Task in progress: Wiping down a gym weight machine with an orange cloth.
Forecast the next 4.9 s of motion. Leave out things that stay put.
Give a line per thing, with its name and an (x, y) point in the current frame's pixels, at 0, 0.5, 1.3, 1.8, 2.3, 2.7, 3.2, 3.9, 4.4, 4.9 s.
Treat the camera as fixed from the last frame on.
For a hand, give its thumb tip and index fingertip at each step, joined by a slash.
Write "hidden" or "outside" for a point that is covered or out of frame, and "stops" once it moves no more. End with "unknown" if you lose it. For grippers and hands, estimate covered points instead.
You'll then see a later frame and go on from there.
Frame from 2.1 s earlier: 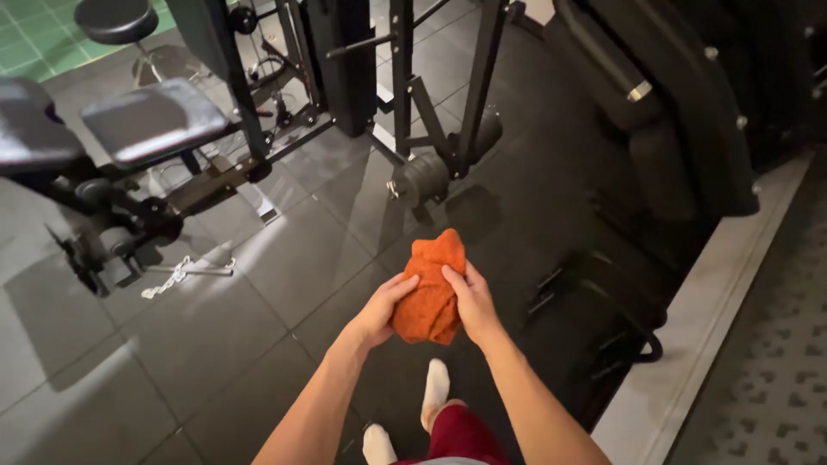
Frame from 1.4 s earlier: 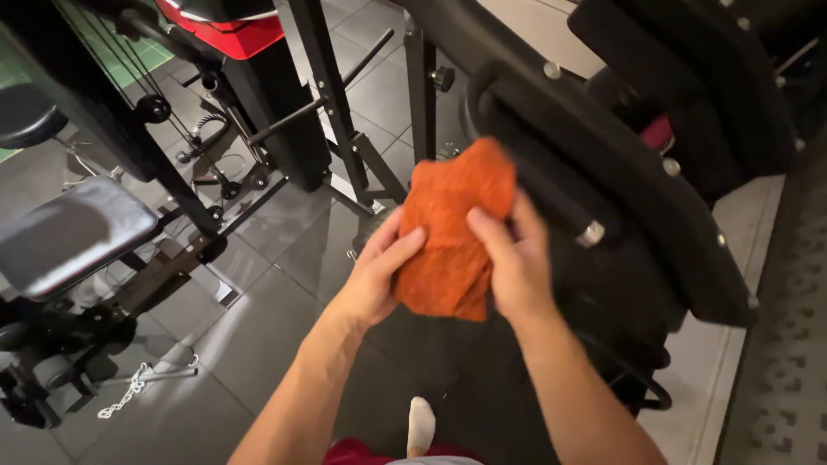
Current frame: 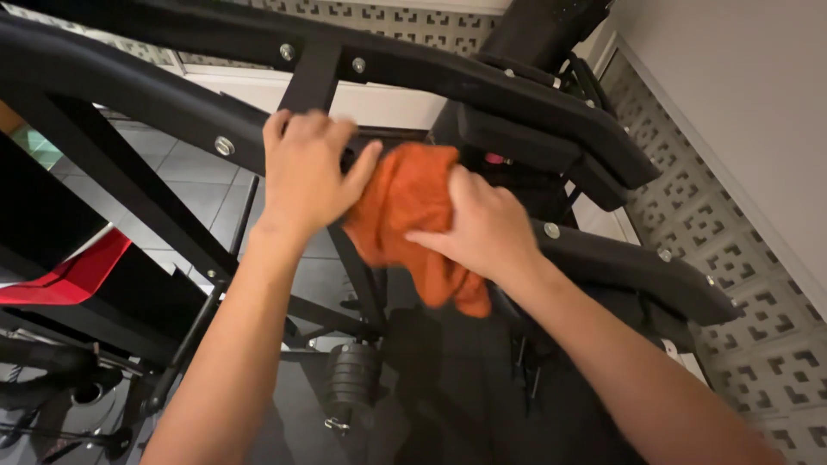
orange cloth: (411, 217) (385, 234) (389, 220) (349, 197) (394, 220) (364, 170) (191, 110) outside outside (172, 176)
left hand: (371, 141)/(351, 122) (353, 147)/(348, 154) (332, 152)/(314, 141) (298, 136)/(285, 132) (290, 133)/(274, 134) (228, 138)/(217, 113) outside/(7, 111) outside outside (130, 135)/(106, 98)
right hand: (411, 238)/(454, 179) (368, 188)/(388, 128) (400, 249)/(419, 189) (365, 241)/(372, 167) (400, 227)/(415, 182) (279, 142)/(288, 103) (92, 136)/(59, 67) outside outside (184, 173)/(187, 113)

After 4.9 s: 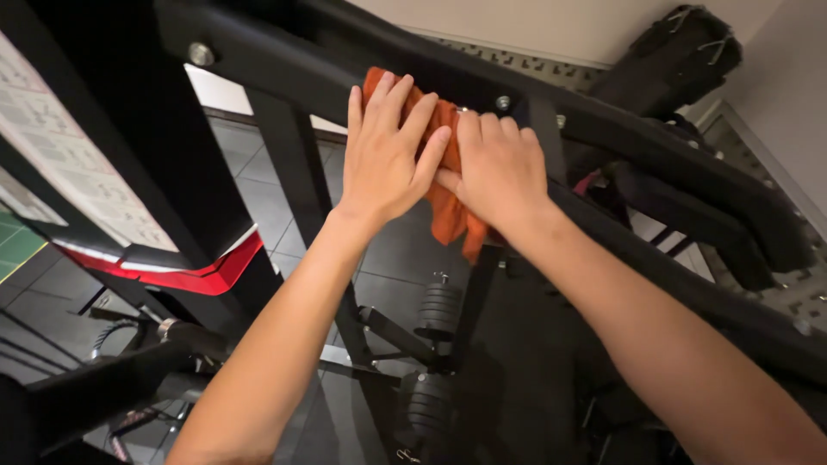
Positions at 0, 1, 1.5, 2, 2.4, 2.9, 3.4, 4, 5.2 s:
orange cloth: (442, 174) (405, 149) (294, 116) (270, 101) (433, 174) (543, 140) (712, 254) (643, 245) (769, 349)
left hand: (441, 132)/(427, 95) (401, 95)/(374, 40) (250, 18)/(237, 32) outside/(209, 7) (420, 72)/(391, 98) (649, 168)/(611, 180) (780, 303)/(782, 299) (613, 255)/(598, 232) (628, 235)/(592, 216)
right hand: (437, 173)/(466, 118) (616, 225)/(639, 207) (621, 249)/(636, 253) (631, 276)/(640, 272) (616, 249)/(632, 252) (623, 236)/(638, 226) (792, 312)/(824, 272) (619, 277)/(710, 233) (764, 362)/(769, 307)

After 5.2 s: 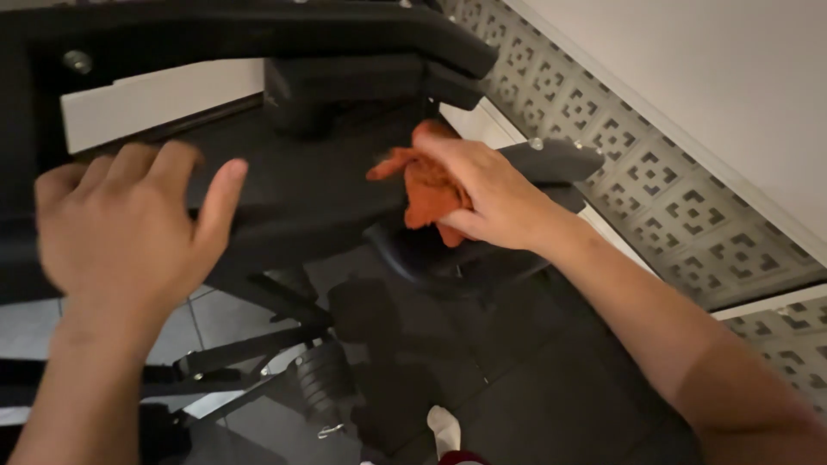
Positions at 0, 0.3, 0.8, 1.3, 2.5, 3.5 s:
orange cloth: (426, 187) (479, 178) (439, 197) (346, 206) (565, 140) (594, 156)
left hand: (226, 174)/(176, 179) (215, 189)/(161, 204) (233, 195)/(179, 246) (309, 185)/(283, 222) (310, 192)/(289, 238) (215, 212)/(207, 240)
right hand: (431, 201)/(401, 148) (492, 200)/(452, 171) (421, 165)/(419, 171) (338, 230)/(330, 181) (574, 137)/(575, 106) (608, 133)/(604, 136)

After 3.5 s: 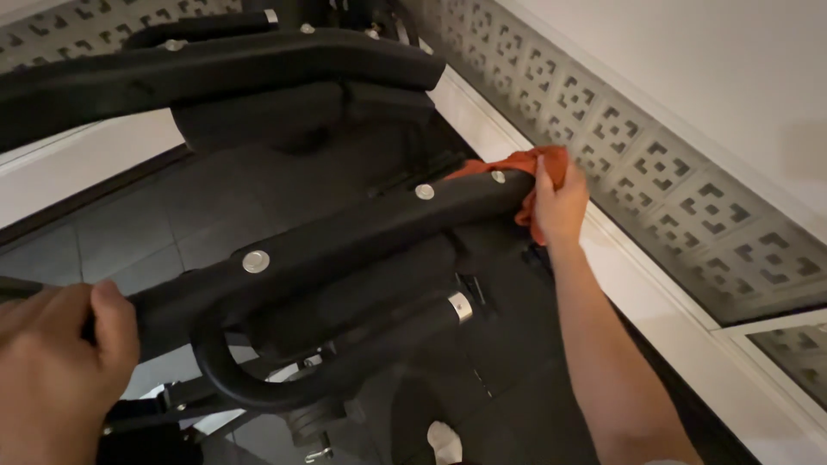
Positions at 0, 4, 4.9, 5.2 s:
orange cloth: (532, 183) (533, 216) (440, 188) (452, 152)
right hand: (542, 160)/(542, 162) (569, 195)/(560, 181) (408, 148)/(433, 164) (460, 126)/(469, 139)

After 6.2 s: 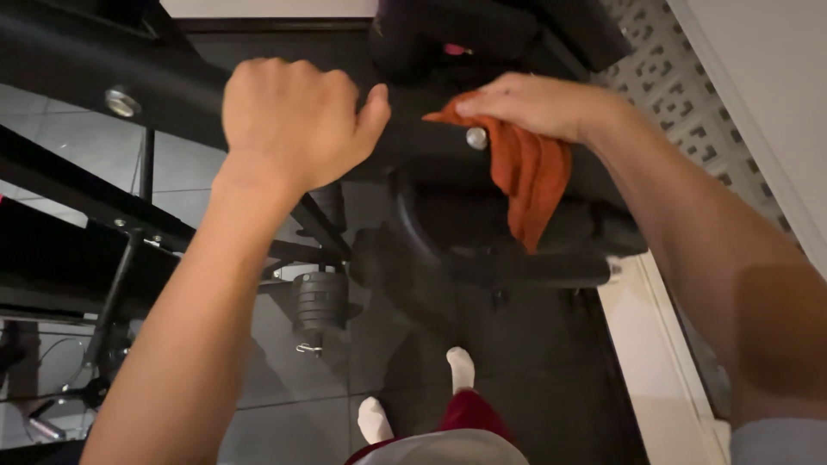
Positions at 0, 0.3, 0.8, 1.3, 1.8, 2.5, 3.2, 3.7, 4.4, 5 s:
orange cloth: (523, 168) (556, 161) (482, 169) (526, 155) (471, 156) (528, 157) (534, 149) (619, 197) (561, 192) (465, 197)
left hand: (375, 88)/(325, 122) (385, 74)/(325, 127) (457, 98)/(398, 124) (448, 95)/(398, 121) (426, 91)/(398, 109) (326, 131)/(313, 156) (292, 132)/(294, 163) (275, 160)/(270, 175) (361, 163)/(347, 170) (331, 176)/(312, 162)
right hand: (462, 106)/(464, 128) (510, 113)/(483, 125) (411, 107)/(382, 124) (483, 124)/(456, 132) (373, 117)/(361, 119) (567, 172)/(543, 173) (553, 177)/(540, 169) (607, 193)/(586, 194) (484, 192)/(456, 186) (393, 195)/(373, 186)

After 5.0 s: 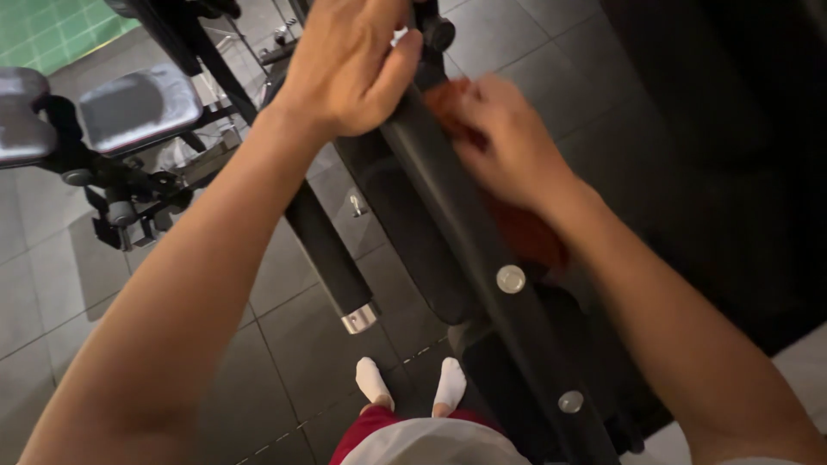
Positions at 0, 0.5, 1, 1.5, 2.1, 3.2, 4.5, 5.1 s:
orange cloth: (504, 213) (598, 345) (623, 414) (756, 396) (387, 235) (538, 123) (517, 254) (505, 323)
left hand: (404, 48)/(403, 22) (389, 20)/(418, 17) (427, 26)/(407, 36) (450, 204)/(434, 160) (367, 234)/(372, 180) (559, 50)/(596, 53) (508, 164)/(573, 172) (543, 242)/(570, 245)
right hand: (458, 142)/(450, 115) (609, 401)/(594, 362) (649, 401)/(644, 371) (810, 397)/(813, 341) (366, 282)/(361, 232) (512, 274)/(540, 278) (520, 262)/(563, 244) (480, 274)/(534, 259)

